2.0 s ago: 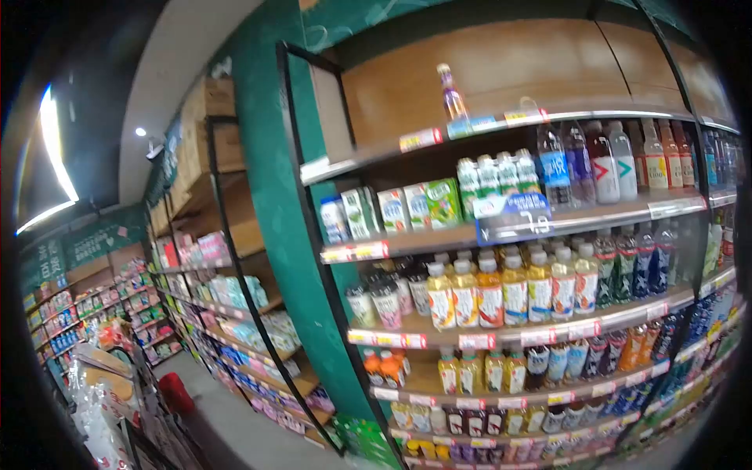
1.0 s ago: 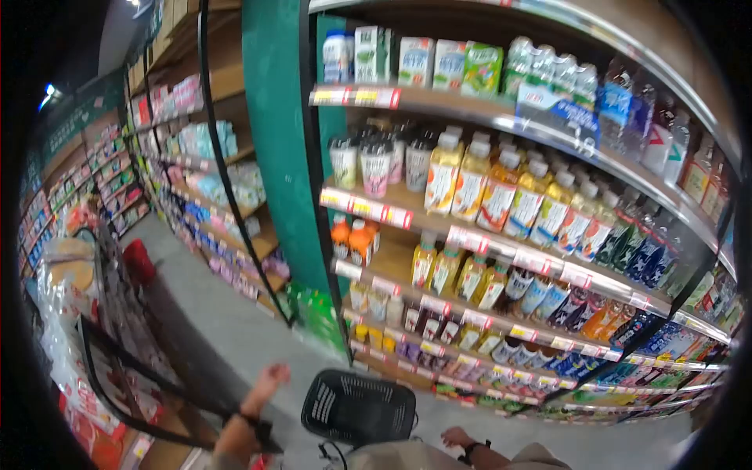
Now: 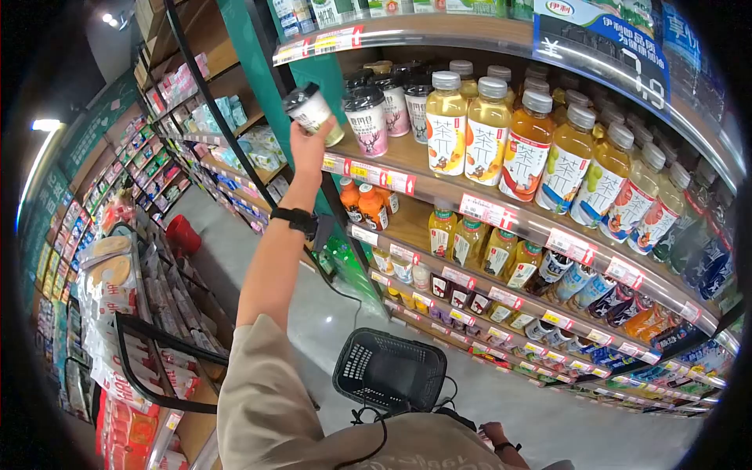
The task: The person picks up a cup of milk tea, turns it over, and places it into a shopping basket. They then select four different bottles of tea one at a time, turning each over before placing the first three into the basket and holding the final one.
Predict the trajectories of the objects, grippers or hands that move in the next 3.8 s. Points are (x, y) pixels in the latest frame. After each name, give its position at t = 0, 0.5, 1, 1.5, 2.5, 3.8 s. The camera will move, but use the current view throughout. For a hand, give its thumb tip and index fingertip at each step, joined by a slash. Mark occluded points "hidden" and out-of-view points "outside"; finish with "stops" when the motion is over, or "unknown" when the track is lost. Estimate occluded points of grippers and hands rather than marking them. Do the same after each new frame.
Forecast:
green and white milk tea cup: (313, 114) (272, 315) (251, 357) (244, 396) (241, 416) (242, 416)
left hand: (333, 119)/(316, 115) (245, 321)/(289, 301) (233, 347)/(259, 353) (216, 385)/(261, 399) (217, 403)/(258, 419) (221, 400)/(258, 420)
right hand: (478, 428)/(478, 429) (460, 372)/(461, 380) (294, 399)/(294, 384) (240, 436)/(255, 400) (236, 452)/(248, 425) (237, 451)/(251, 423)

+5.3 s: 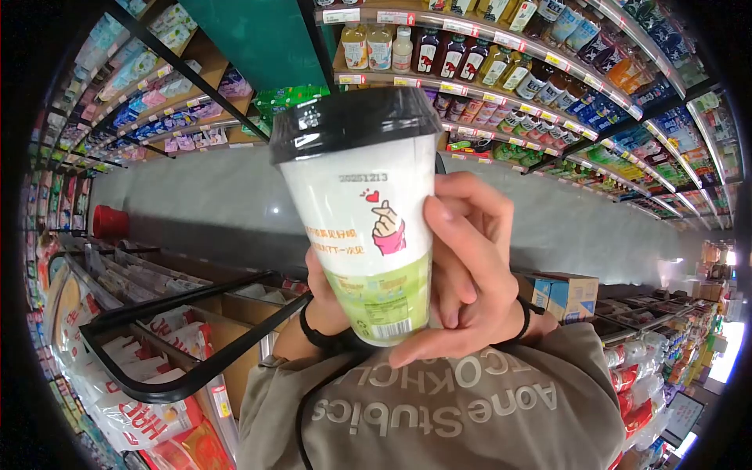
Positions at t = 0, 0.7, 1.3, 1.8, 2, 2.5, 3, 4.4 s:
green and white milk tea cup: (367, 217) (363, 215) (391, 158) (435, 145) (426, 147) (417, 143) (409, 136) (402, 78)
left hand: (300, 234)/(384, 198) (308, 244)/(375, 198) (396, 215)/(348, 140) (419, 244)/(394, 157) (414, 240)/(383, 158) (410, 230)/(378, 150) (398, 209)/(370, 142) (409, 111)/(378, 78)

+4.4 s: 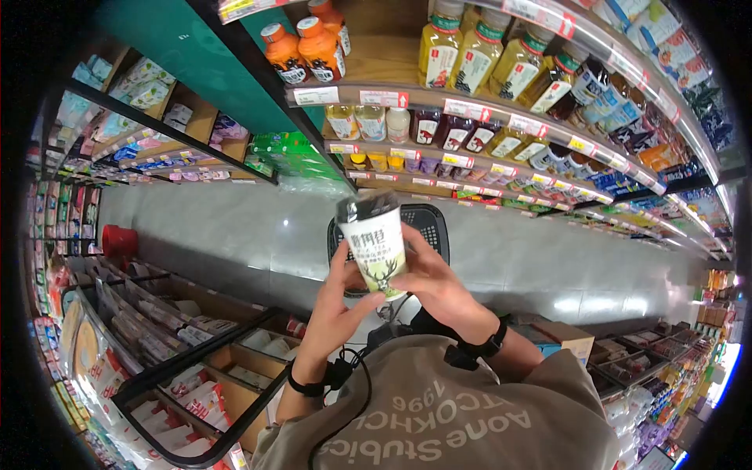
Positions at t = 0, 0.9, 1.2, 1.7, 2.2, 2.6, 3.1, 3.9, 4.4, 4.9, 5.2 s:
pink and white milk tea cup: hidden hidden hidden hidden outside outside outside outside (275, 352) (315, 392) (314, 396)
left hand: (380, 297)/(349, 241) (369, 252)/(364, 254) (375, 254)/(364, 252) (367, 259)/(368, 262) (323, 227)/(329, 223) (326, 206)/(333, 192) outside outside (249, 365)/(275, 317) (309, 406)/(298, 358) (316, 416)/(300, 367)
right hand: (395, 284)/(387, 225) (428, 292)/(427, 290) (441, 291)/(443, 291) (429, 292)/(427, 297) (452, 278)/(444, 269) (484, 270)/(473, 262) (495, 249)/(482, 242) (480, 223)/(469, 219) (416, 314)/(401, 294) (354, 419)/(340, 389) (351, 423)/(344, 394)

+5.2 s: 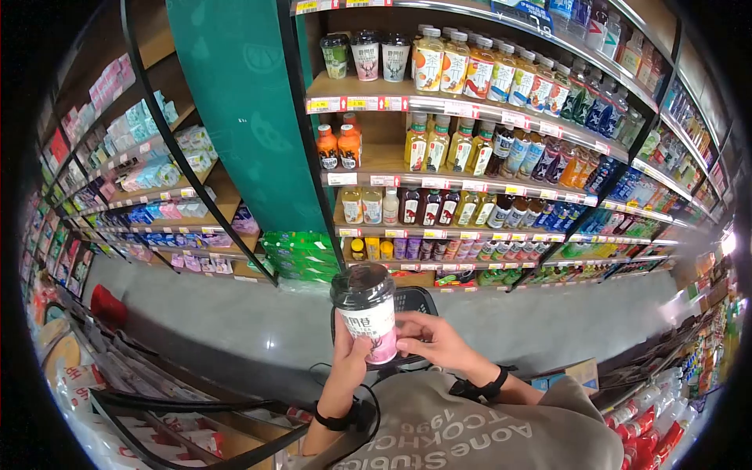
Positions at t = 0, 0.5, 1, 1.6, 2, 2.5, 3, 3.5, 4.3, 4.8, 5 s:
pink and white milk tea cup: (368, 315) (406, 322) (413, 324) (411, 328) (417, 330) (407, 330) (361, 341) (341, 343) (414, 308) (387, 331) (382, 336)
left hand: (369, 333)/(356, 297) (407, 340)/(396, 303) (432, 355)/(411, 313) (429, 361)/(411, 318) (433, 364)/(413, 320) (419, 362)/(397, 320) (339, 350)/(369, 329) (318, 347)/(354, 330) (379, 349)/(382, 325) (326, 338)/(318, 332) (344, 352)/(332, 351)
right hand: (398, 345)/(389, 321) (418, 366)/(406, 349) (425, 369)/(417, 352) (423, 376)/(413, 361) (428, 372)/(417, 364) (421, 375)/(413, 351) (408, 398)/(393, 363) (400, 404)/(380, 375) (410, 315)/(410, 320) (384, 337)/(391, 339) (378, 341)/(387, 344)

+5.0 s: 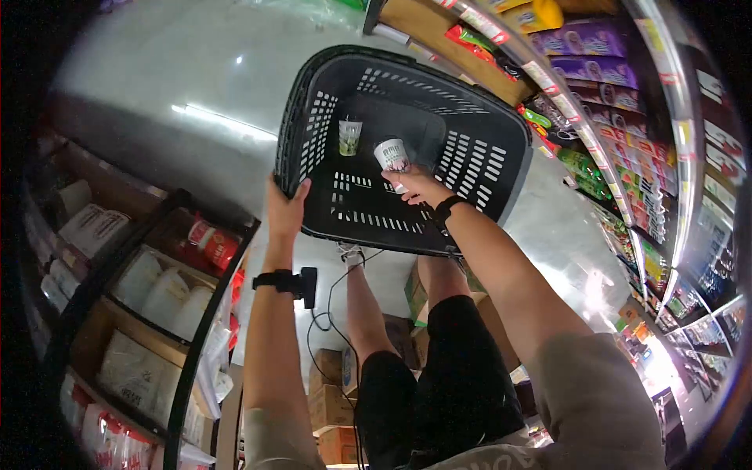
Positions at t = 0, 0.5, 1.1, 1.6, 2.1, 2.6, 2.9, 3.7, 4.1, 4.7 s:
pink and white milk tea cup: (394, 161) (380, 155) (376, 167) stops
left hand: (298, 182)/(272, 170) (301, 182)/(280, 175) (258, 269)/(281, 254) unknown
right hand: (383, 174)/(394, 181) (387, 172)/(392, 163) (497, 286)/(489, 278) (529, 340)/(525, 338) (555, 301)/(548, 296) (580, 282)/(570, 276) (654, 289)/(648, 281) unknown

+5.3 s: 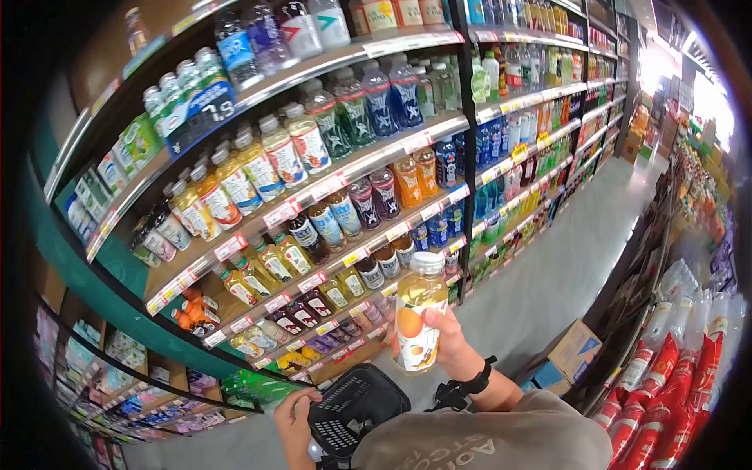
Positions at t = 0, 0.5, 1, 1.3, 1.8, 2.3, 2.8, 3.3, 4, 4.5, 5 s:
tea bottle with orange fruit label: (419, 313) (417, 306) (321, 372) (257, 419) (251, 437) (260, 423) (270, 419) (271, 420) (272, 406) (340, 403) (385, 406)
left hand: (307, 398)/(312, 392) (333, 392)/(336, 387) (289, 438)/(286, 421) (291, 436)/(264, 414) (281, 443)/(263, 424) (289, 435)/(263, 415) (293, 435)/(273, 410) (281, 439)/(258, 414) (275, 419)/(273, 413) (268, 438)/(273, 437) outside
right hand: (429, 312)/(398, 304) (430, 297)/(398, 305) (318, 371)/(309, 358) (258, 419)/(252, 385) (254, 449)/(235, 410) (258, 438)/(250, 409) (265, 428)/(257, 404) (276, 397)/(272, 400) (272, 397)/(272, 399) (334, 401)/(338, 402) (379, 410)/(380, 406)

